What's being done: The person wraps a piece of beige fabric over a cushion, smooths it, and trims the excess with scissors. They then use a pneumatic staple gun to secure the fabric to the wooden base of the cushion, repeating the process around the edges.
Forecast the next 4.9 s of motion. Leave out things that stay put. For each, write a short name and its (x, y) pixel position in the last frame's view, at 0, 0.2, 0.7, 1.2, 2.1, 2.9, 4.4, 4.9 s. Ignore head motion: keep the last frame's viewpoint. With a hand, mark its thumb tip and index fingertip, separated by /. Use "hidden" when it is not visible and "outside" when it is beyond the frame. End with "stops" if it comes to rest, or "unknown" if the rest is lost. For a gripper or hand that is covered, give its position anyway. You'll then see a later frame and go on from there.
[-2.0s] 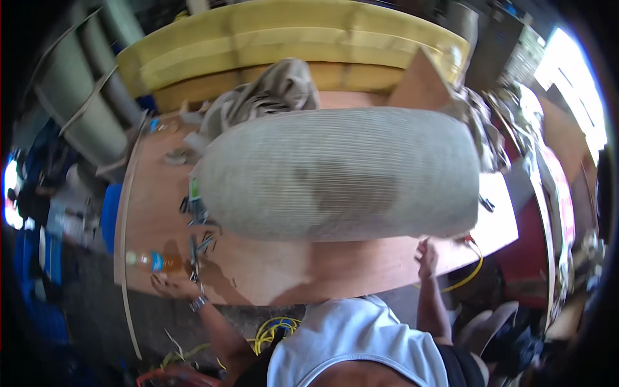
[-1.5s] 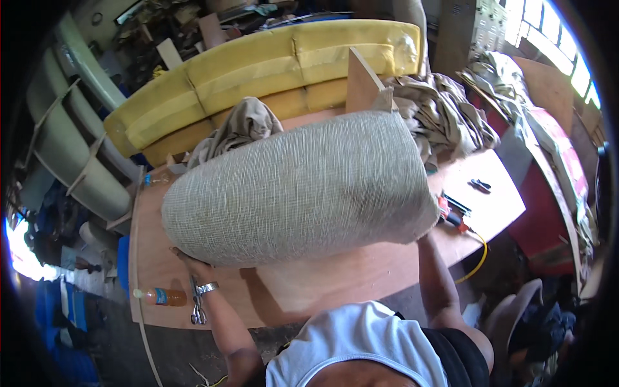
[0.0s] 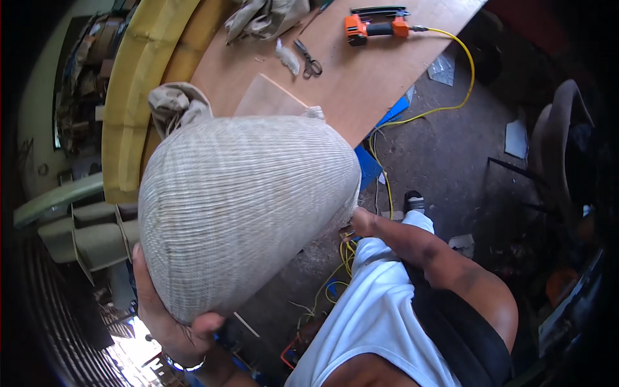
beige fabric-covered cushion with plywood base: (242, 208) (258, 216) (258, 176) (252, 179) (257, 137) (213, 192) (176, 185) (150, 180)
left hand: (214, 331)/(138, 248) (235, 338)/(141, 275) (277, 334)/(239, 228) (249, 299)/(222, 229) (221, 310)/(205, 268) (245, 260)/(240, 250) (181, 256)/(168, 252) (117, 255)/(118, 217)
right hand: (340, 205)/(331, 219) (368, 189)/(352, 196) (364, 161)/(361, 168) (353, 155)/(351, 167) (345, 167)/(342, 177) unknown

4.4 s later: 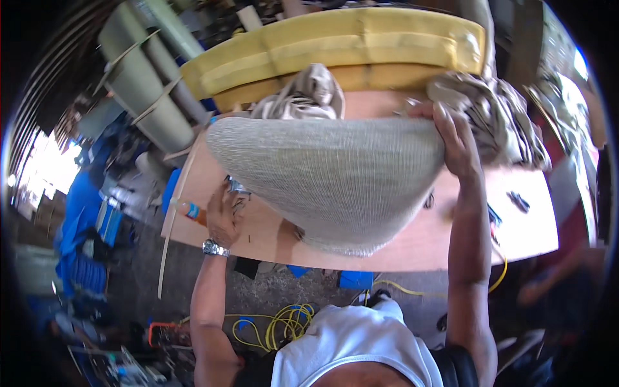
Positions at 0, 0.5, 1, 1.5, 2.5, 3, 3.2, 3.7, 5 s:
beige fabric-covered cushion with plywood base: (331, 176) (350, 153) (346, 176) (346, 169) (368, 220) (329, 292) (328, 287) (356, 215) (360, 212)
left hand: (242, 204)/(234, 187) (268, 166)/(271, 127) (267, 175)/(269, 133) (363, 188)/(309, 155) (334, 273)/(302, 235) (283, 369)/(281, 358) (292, 360)/(286, 353) (337, 287)/(320, 298) (357, 306)/(359, 284)
right hand: (438, 109)/(418, 114) (414, 207)/(449, 123) (386, 247)/(421, 203) (439, 181)/(434, 155) (434, 196)/(424, 194) (427, 162)/(429, 147) (418, 158)/(411, 150) (419, 102)/(418, 97) (381, 312)/(380, 298)

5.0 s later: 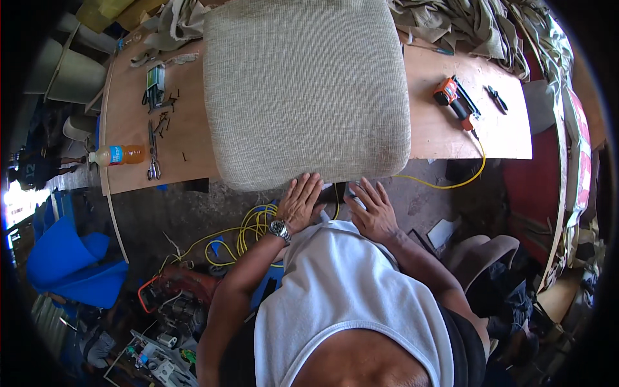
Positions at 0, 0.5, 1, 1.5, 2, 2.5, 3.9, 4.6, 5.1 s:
beige fabric-covered cushion with plywood base: (307, 92) (306, 89) (304, 77) (308, 83) (311, 83) (325, 77) (320, 65) (319, 60) (307, 79)
left hand: (322, 207)/(319, 180) (317, 151)/(317, 120) (309, 69)/(309, 45) (301, 66)/(301, 45) (299, 52)/(299, 33) (300, 55)/(301, 34) (315, 53)/(298, 34) (313, 57)/(294, 40) (309, 50)/(300, 35)
right hand: (352, 213)/(348, 198) (333, 156)/(327, 127) (319, 76)/(320, 51) (308, 69)/(308, 50) (357, 168)/(373, 144) (356, 143)/(399, 118) (351, 71)/(364, 42) (353, 29)/(360, 9) (321, 95)/(319, 75)

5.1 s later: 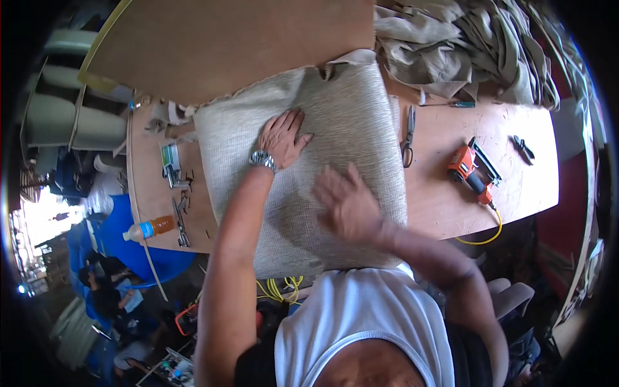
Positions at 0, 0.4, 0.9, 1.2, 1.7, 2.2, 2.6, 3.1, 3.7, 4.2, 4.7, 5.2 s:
beige fabric-covered cushion with plywood base: (309, 169) (306, 173) (287, 174) (289, 168) (295, 169) (293, 180) (293, 168) (300, 167) (297, 182) (298, 168) (307, 175) (307, 189)
left hand: (308, 136)/(297, 113) (325, 118)/(308, 116) (237, 201)/(217, 174) (242, 174)/(220, 147) (253, 118)/(250, 104) (227, 197)/(232, 182) (263, 171)/(241, 156) (292, 144)/(280, 121) (270, 259)/(242, 244) (279, 234)/(248, 217) (307, 170)/(288, 146) (302, 166)/(284, 142)
right hand: (318, 208)/(316, 179) (291, 180)/(291, 150) (290, 141)/(295, 113) (290, 142)/(293, 113) (289, 140)/(291, 111) (293, 135)/(295, 105) (286, 137)/(288, 109) (296, 135)/(293, 112) (292, 129)/(288, 105) (290, 132)/(286, 108) (282, 131)/(281, 110) (342, 282)/(339, 263)

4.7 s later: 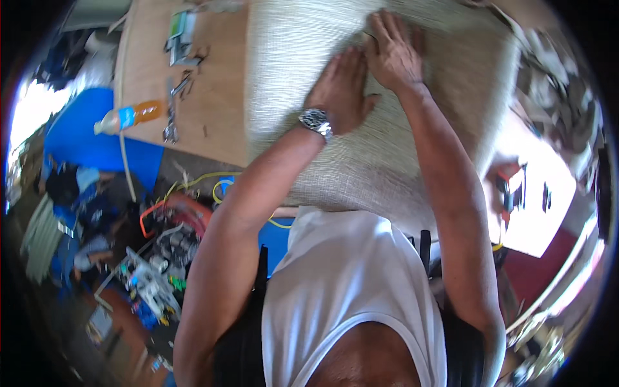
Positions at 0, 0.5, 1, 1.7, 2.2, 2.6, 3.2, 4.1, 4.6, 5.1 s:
beige fabric-covered cushion with plywood base: (372, 102) (367, 117) (366, 118) (372, 97) (371, 80) (370, 75) (366, 83) (376, 75) (374, 83) (376, 88)
dark-handled metal scissors: hidden hidden hidden (503, 111) (503, 111) (503, 111) (503, 111) (503, 111) (503, 111) (472, 88)
left hand: (374, 96)/(361, 58) (372, 88)/(360, 51) (371, 91)/(364, 55) (364, 95)/(359, 60) outside outside (353, 6)/outside (353, 5)/outside (356, 4)/outside (370, 9)/outside
right hand: (366, 38)/(374, 15) (358, 234)/(364, 213) (377, 134)/(384, 107) (363, 36)/(372, 12) (366, 33)/(380, 8) (365, 35)/(380, 9) (368, 34)/(379, 20) (370, 30)/(368, 21) (476, 143)/(474, 142) (468, 144)/(469, 147)

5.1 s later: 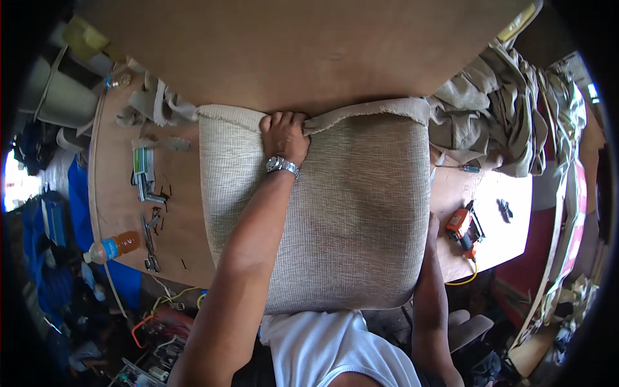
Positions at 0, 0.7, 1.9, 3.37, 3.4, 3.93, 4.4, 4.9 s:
dark-handled metal scissors: (398, 187) (338, 185) (329, 158) (326, 166) (326, 165) (323, 161) (324, 168) (353, 222)
right hand: (415, 213)/(417, 214) (345, 198)/(340, 219) (326, 165)/(327, 187) (317, 177)/(331, 185) (317, 176)/(331, 186) (313, 181)/(328, 187) (321, 179)/(330, 192) (358, 247)/(356, 256)

